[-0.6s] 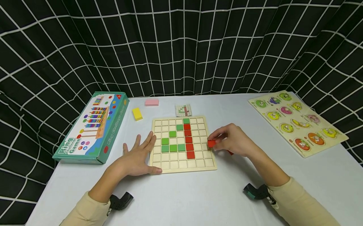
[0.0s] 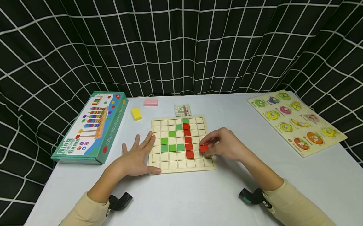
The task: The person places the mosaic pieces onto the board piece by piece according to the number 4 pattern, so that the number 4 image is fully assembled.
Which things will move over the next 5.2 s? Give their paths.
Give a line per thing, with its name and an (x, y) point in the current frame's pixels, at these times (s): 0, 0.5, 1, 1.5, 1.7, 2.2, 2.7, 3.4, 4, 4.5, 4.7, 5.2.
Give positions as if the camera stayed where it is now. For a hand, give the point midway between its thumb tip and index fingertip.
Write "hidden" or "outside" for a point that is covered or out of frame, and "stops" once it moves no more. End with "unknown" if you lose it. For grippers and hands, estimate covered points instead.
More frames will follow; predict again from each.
red square mosaic tile: (203, 149) (196, 154) (193, 160) (191, 162) stops
right hand: (206, 150) (200, 156) (199, 161) (198, 164) (198, 164) (197, 163) (203, 155) (227, 146) (235, 148) stops

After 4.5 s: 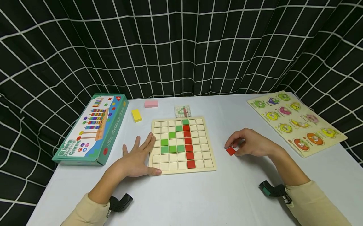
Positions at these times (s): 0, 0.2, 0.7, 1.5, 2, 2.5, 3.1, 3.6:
red square mosaic tile: (231, 151) (231, 151) (229, 149) (227, 145) (220, 142) (208, 143) (199, 146) (196, 146)
right hand: (235, 152) (235, 152) (234, 151) (232, 147) (224, 143) (211, 144) (204, 147) (202, 148)

